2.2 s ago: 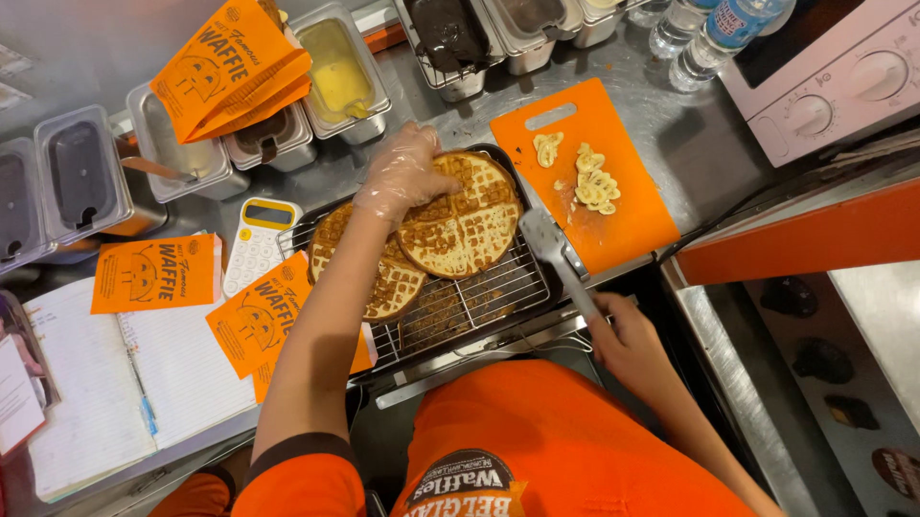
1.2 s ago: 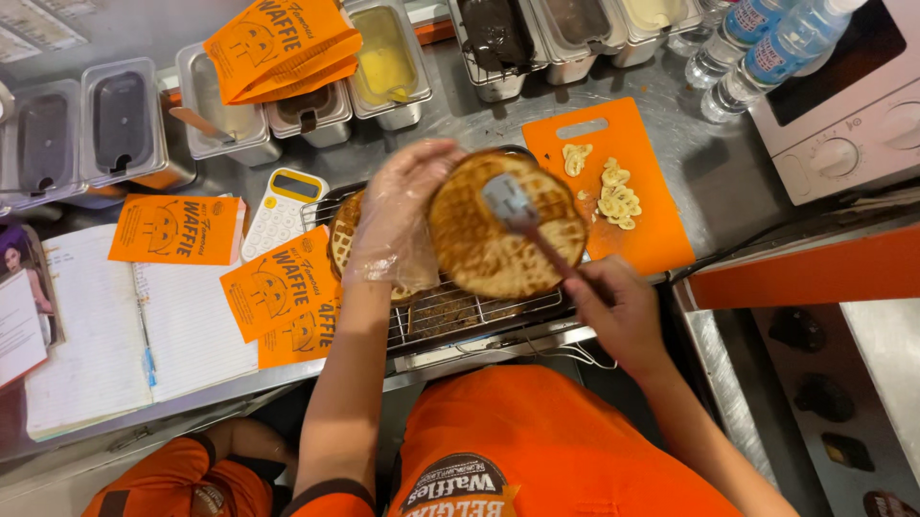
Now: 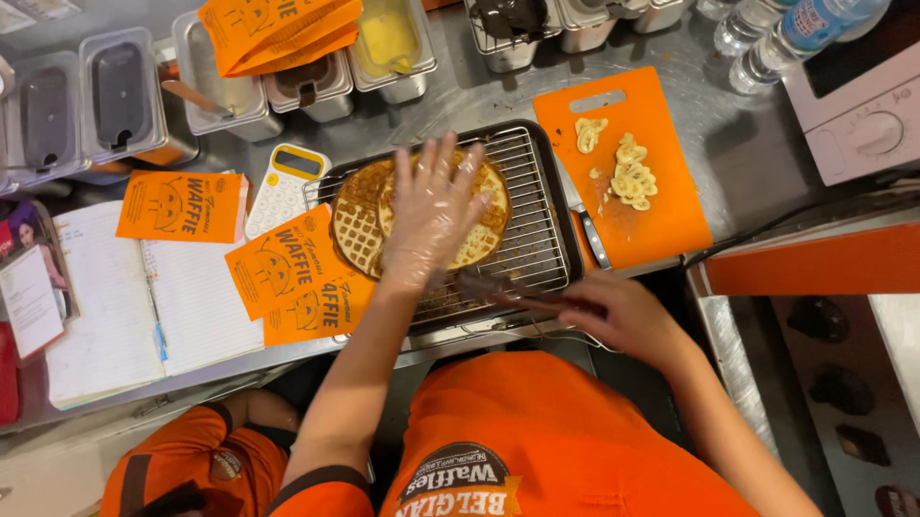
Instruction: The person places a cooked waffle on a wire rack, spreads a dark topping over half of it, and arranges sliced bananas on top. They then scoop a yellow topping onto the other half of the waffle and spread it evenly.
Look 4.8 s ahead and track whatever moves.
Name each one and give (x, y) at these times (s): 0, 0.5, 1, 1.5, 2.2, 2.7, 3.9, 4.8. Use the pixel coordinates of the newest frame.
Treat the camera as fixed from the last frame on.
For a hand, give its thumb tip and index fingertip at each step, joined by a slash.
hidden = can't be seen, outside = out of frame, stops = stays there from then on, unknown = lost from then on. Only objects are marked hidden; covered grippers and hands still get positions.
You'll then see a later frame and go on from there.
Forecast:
round waffle: (446, 210) (443, 213) (445, 213) (458, 220) (461, 220) (460, 217) (441, 234) (463, 200)
metal tongs: (529, 297) (547, 238) (579, 274) (527, 315) (595, 262) (600, 248) (574, 230) (570, 285)
left hand: (491, 192)/(477, 144) (492, 204)/(481, 158) (433, 197)/(386, 170) (465, 177)/(475, 134) (491, 211)/(490, 164) (483, 201)/(476, 157) (481, 209)/(476, 165) (433, 149)/(443, 157)
right hand: (566, 323)/(570, 303) (572, 268)/(585, 258) (604, 307)/(614, 288) (579, 344)/(575, 317) (621, 286)/(632, 271) (635, 278)/(641, 261) (607, 259)/(619, 243) (598, 321)/(591, 315)

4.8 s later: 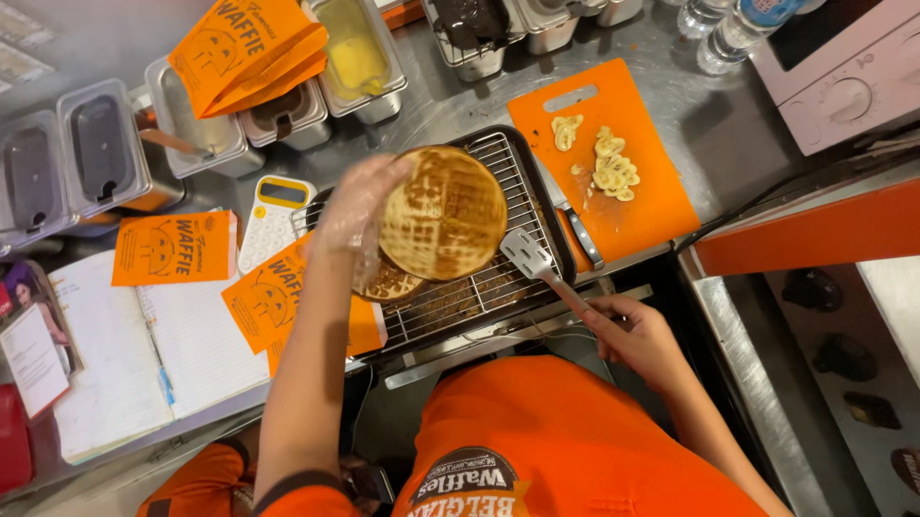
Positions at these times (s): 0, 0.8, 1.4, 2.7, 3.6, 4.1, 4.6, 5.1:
round waffle: (440, 213) (496, 222) (503, 250) (471, 241) (427, 236) (420, 203) (475, 74) (453, 124)
metal tongs: (558, 284) (532, 248) (533, 239) (579, 212) (647, 108) stops
chocolate-coated spreading spatula: hidden hidden hidden hidden hidden (501, 15) outside (505, 105)
left hand: (406, 165)/(418, 172) (448, 252)/(451, 230) (381, 252)/(386, 233) (435, 241)/(479, 220) (365, 251)/(407, 201) (351, 217)/(388, 173) (416, 28)/(461, 15) (372, 96)/(426, 71)
right hand: (590, 316)/(584, 311) (564, 293)/(563, 289) (594, 268)/(603, 251) (604, 256)/(617, 235) (583, 58)/(594, 9) outside outside (568, 153)/(549, 120)

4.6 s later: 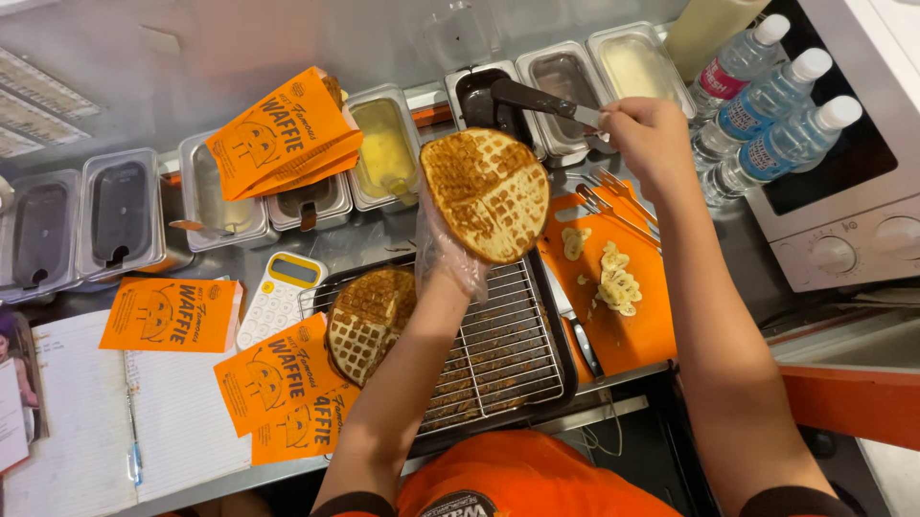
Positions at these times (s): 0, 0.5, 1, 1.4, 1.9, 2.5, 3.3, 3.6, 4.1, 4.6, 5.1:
round waffle: (484, 195) (460, 238) (466, 313) (456, 323) (452, 318) (480, 332) stops
chocolate-coated spreading spatula: (563, 108) (511, 229) (544, 328) (541, 381) (545, 326) (558, 343) (544, 331) (542, 330) (528, 384) (535, 400) (554, 343)
left hand: (435, 154)/(476, 143) (388, 209)/(440, 188) (396, 287)/(440, 281) (451, 278)/(437, 269) (445, 290)/(441, 258) (465, 298)/(459, 284) (470, 301)/(473, 266) stops
right hand: (606, 116)/(595, 119) (565, 278)/(550, 250) (581, 364)/(574, 379) (585, 413)/(580, 388) (578, 360)/(575, 346) (593, 382)/(591, 366) (576, 364)/(568, 347) (581, 361)/(569, 341) (565, 415)/(558, 395) (575, 427)/(556, 402) (590, 368)/(574, 346)

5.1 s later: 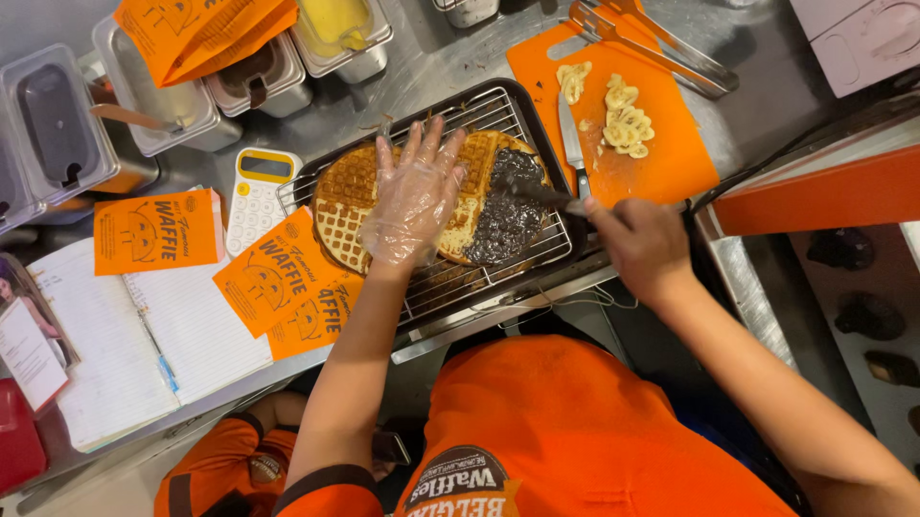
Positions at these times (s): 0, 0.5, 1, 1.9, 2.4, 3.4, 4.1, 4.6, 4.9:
chocolate-coated spreading spatula: (561, 201) (556, 168) (572, 159) (551, 157) (573, 157) (584, 165) (591, 219) (577, 32) outside
right hand: (603, 223)/(583, 200) (612, 191)/(590, 169) (619, 188)/(603, 172) (596, 186)/(580, 166) (617, 179)/(599, 158) (619, 183)/(606, 166) (640, 254)/(628, 230) (621, 64)/(623, 52) outside

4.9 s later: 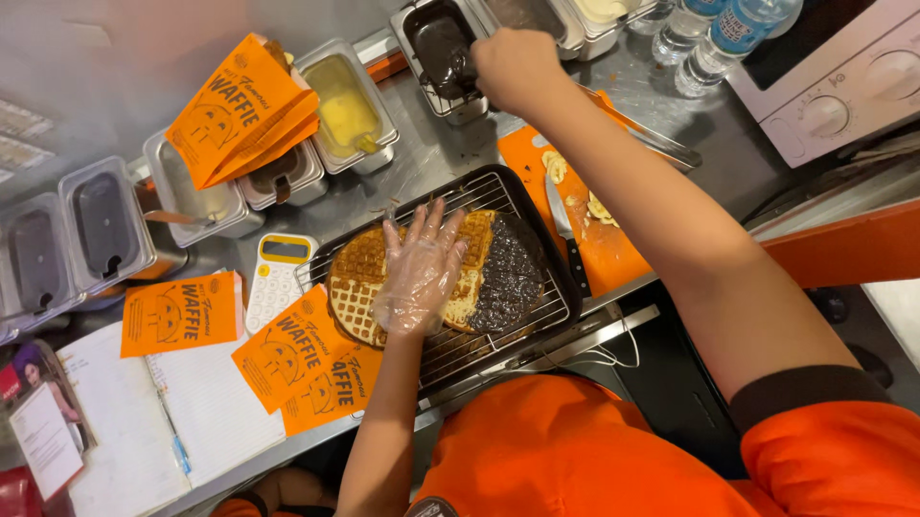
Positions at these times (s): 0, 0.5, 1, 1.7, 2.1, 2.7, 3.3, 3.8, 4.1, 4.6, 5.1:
black-handled knife: (568, 238) (571, 247) (591, 275) (621, 301) (626, 302) (660, 284) (652, 286) (655, 288) (646, 296) (644, 299) (664, 299)
banana slice: hidden hidden hidden (557, 201) (501, 232) stops
left hand: (463, 240)/(461, 208) (469, 242)/(467, 212) (598, 228)/(598, 213) (563, 201)/(564, 197) (509, 227)/(504, 222) (609, 239)/(612, 210) (602, 234)/(594, 211) (574, 181)/(550, 193) (514, 241)/(514, 246) (509, 238)/(506, 236) (549, 233)/(541, 239)
right hand: (478, 83)/(489, 62) (571, 263)/(586, 250) (595, 301)/(607, 285) (639, 336)/(636, 314) (647, 339)/(644, 320) (668, 318)/(669, 304) (662, 318)/(663, 304) (668, 326)/(670, 310) (658, 329)/(658, 314) (660, 334)/(659, 318) (671, 333)/(676, 319)

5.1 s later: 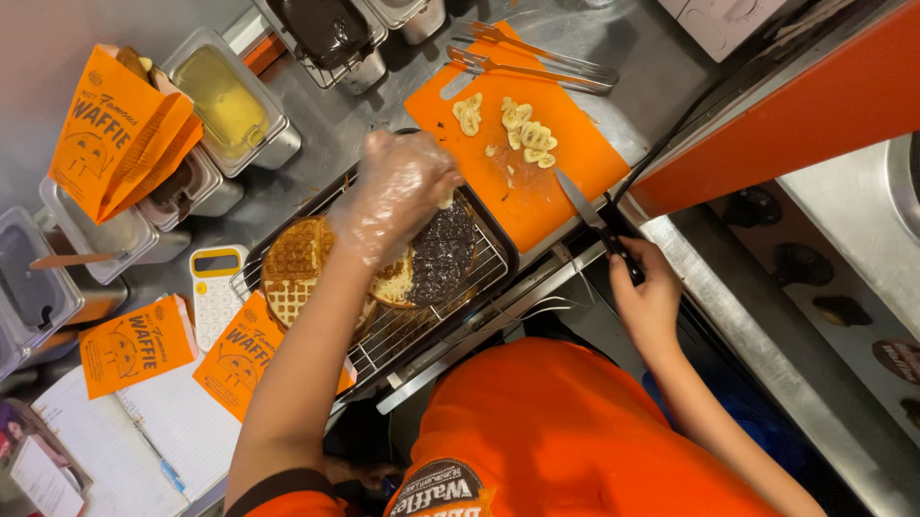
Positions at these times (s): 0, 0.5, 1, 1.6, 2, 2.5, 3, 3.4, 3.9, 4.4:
black-handled knife: (598, 224) (604, 209) (597, 208) (599, 215) (579, 210) (559, 216) (600, 231) (593, 200) (601, 197) (555, 259)
banana slice: hidden hidden (520, 165) (520, 165) (524, 170) (494, 191) (461, 213) (459, 212) stops
small bunch of banana slices: hidden hidden hidden (544, 143) (544, 143) (544, 143) (544, 143) (544, 143) (493, 186) (438, 233)
left hand: (460, 181)/(455, 189) (547, 162)/(554, 150) (496, 168)/(497, 158) (433, 206)/(425, 211) (504, 174)/(508, 182) (476, 176)/(486, 184) (446, 197)/(453, 202) (516, 156)/(524, 148) (541, 136)/(548, 136) (442, 232)/(438, 229)
right hand: (617, 257)/(622, 240) (621, 238)/(624, 224) (619, 235)/(620, 220) (620, 245)/(625, 227) (604, 241)/(610, 220) (593, 243)/(593, 221) (624, 259)/(626, 239) (613, 233)/(620, 213) (621, 228)/(627, 206) (592, 284)/(589, 262)

